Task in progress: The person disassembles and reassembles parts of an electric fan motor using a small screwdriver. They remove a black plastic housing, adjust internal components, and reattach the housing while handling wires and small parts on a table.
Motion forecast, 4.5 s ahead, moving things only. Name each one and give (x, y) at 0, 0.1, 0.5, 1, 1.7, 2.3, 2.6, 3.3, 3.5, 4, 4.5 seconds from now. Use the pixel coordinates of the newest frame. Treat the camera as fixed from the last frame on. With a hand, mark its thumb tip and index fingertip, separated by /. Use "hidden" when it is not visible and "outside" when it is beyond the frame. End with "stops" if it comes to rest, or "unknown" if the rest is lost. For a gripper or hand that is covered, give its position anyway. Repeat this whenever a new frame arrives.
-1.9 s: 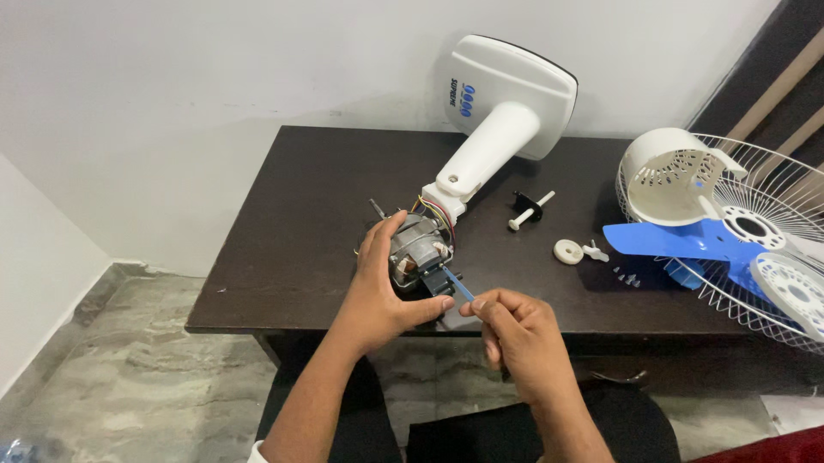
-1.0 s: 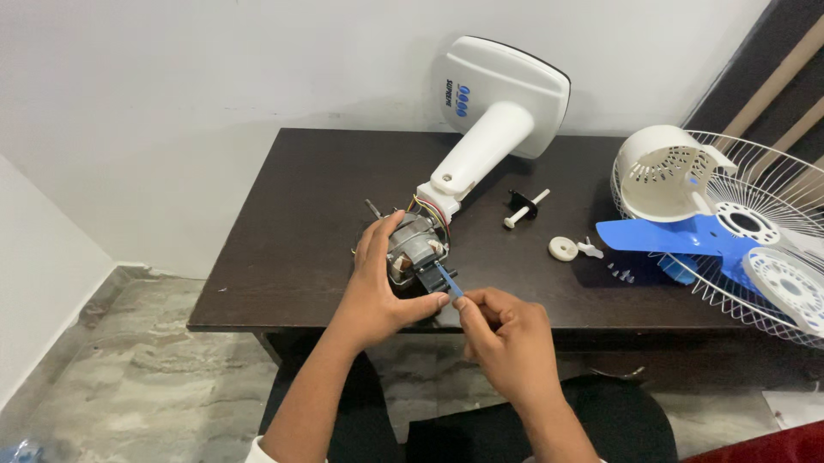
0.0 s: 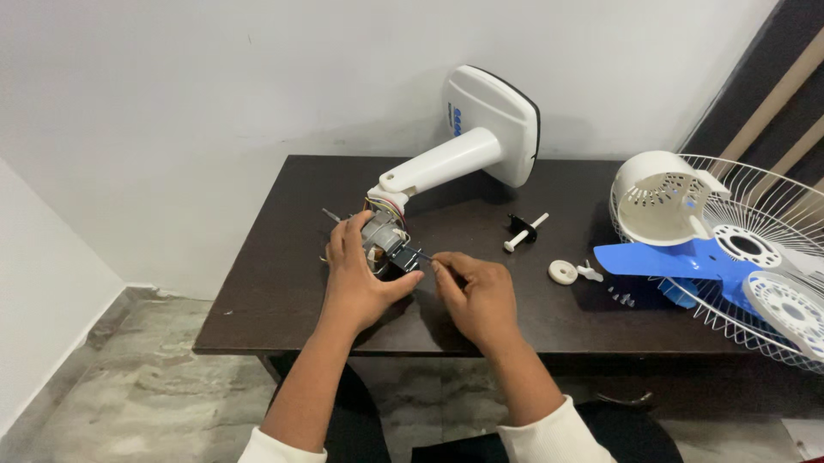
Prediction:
small blue screwdriver: (429, 258) (430, 255) (426, 245) (424, 251) (418, 252) stops
right hand: (437, 268)/(435, 259) (438, 263)/(437, 250) (434, 248)/(432, 248) (431, 267)/(425, 243) (426, 262)/(437, 259) (442, 280)/(427, 247) (428, 250)/(426, 250) (424, 257)/(427, 254) (425, 256)/(424, 250) (434, 249)/(431, 253) (430, 245)/(425, 243)

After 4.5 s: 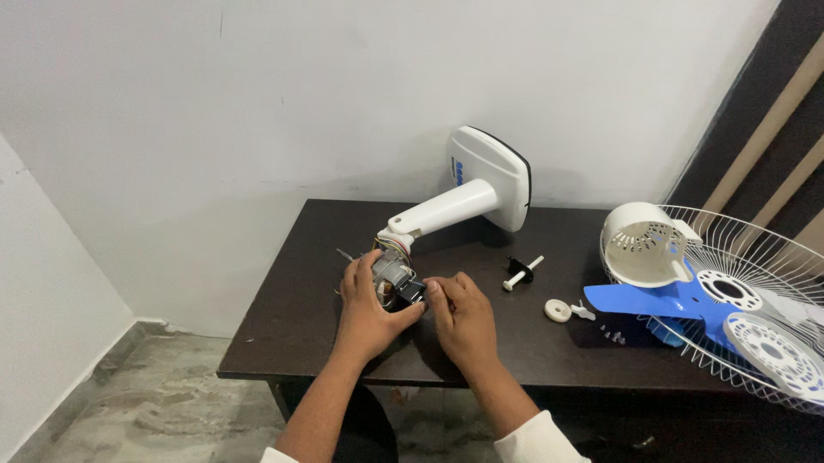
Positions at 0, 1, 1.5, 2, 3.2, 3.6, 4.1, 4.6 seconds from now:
left hand: (421, 311)/(375, 252) (421, 310)/(373, 250) (411, 301)/(372, 252) (389, 295)/(363, 251) (388, 300)/(363, 253) (389, 301)/(363, 255) (392, 297)/(363, 252) (395, 292)/(362, 251)
right hand: (433, 284)/(429, 283) (437, 298)/(427, 286) (440, 288)/(436, 284) (437, 294)/(434, 290) (440, 299)/(436, 295) (437, 308)/(434, 301) (437, 301)/(434, 293) (435, 299)/(435, 294)

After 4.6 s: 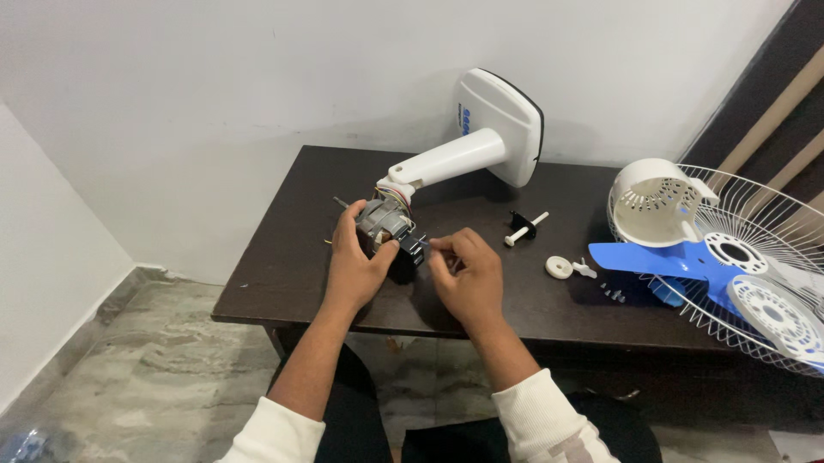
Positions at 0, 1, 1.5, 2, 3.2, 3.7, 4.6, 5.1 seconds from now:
small blue screwdriver: (424, 242) (435, 248) stops
left hand: (393, 245)/(359, 203) (375, 230)/(361, 207) (375, 229)/(364, 208) (386, 237)/(363, 207) stops
right hand: (434, 252)/(434, 247) (422, 227)/(427, 230) (414, 233)/(419, 232) (412, 237)/(419, 237) (467, 283)/(472, 273) (624, 305)/(633, 307) (635, 296)/(640, 289) (637, 299)/(643, 291)

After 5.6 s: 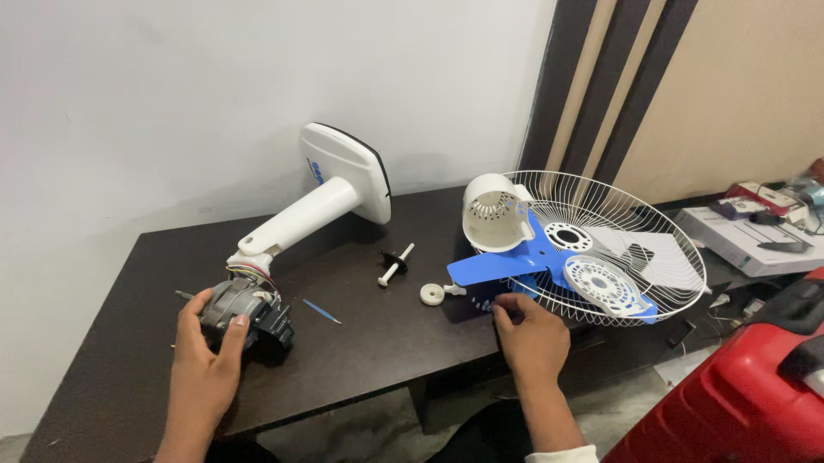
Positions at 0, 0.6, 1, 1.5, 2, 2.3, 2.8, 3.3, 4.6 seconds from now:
right hand: (495, 306)/(501, 299) (491, 308)/(497, 300) (492, 308)/(497, 301) (483, 313)/(497, 299) (483, 307)/(494, 298) (482, 302)/(494, 293) (442, 329)/(459, 309) (454, 312)/(464, 313) (324, 318)/(334, 312)

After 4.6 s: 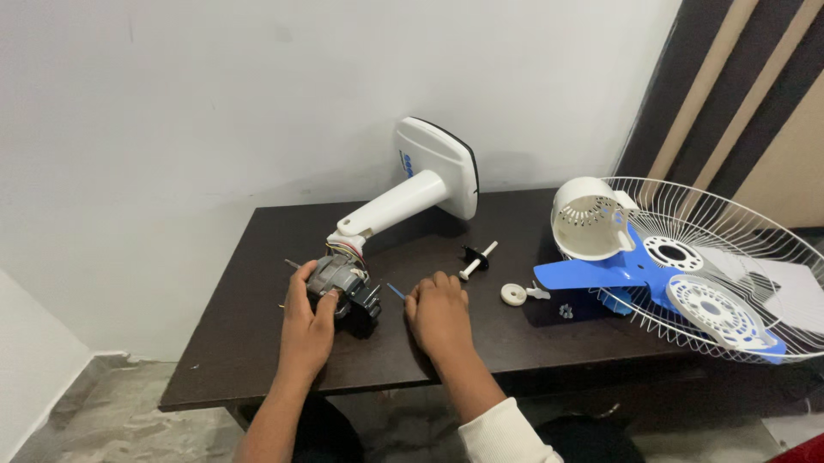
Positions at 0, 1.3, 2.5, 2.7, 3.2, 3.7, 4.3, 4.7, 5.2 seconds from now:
small blue screwdriver: (399, 293) (402, 302) (405, 364) (403, 370) (380, 286) (374, 286) (371, 299) (378, 297) (379, 296)
left hand: (331, 293)/(314, 263) (332, 291)/(321, 269) (323, 287)/(308, 263) (335, 286)/(312, 259) (356, 306)/(308, 261) (354, 302)/(298, 261) (361, 301)/(304, 258) stops
right hand: (408, 299)/(417, 295) (416, 307)/(417, 301) (419, 384)/(414, 366) (421, 373)/(419, 366) (389, 287)/(380, 280) (385, 296)/(379, 290) (389, 298)/(383, 299) (405, 291)/(398, 288) (403, 292)/(396, 288)

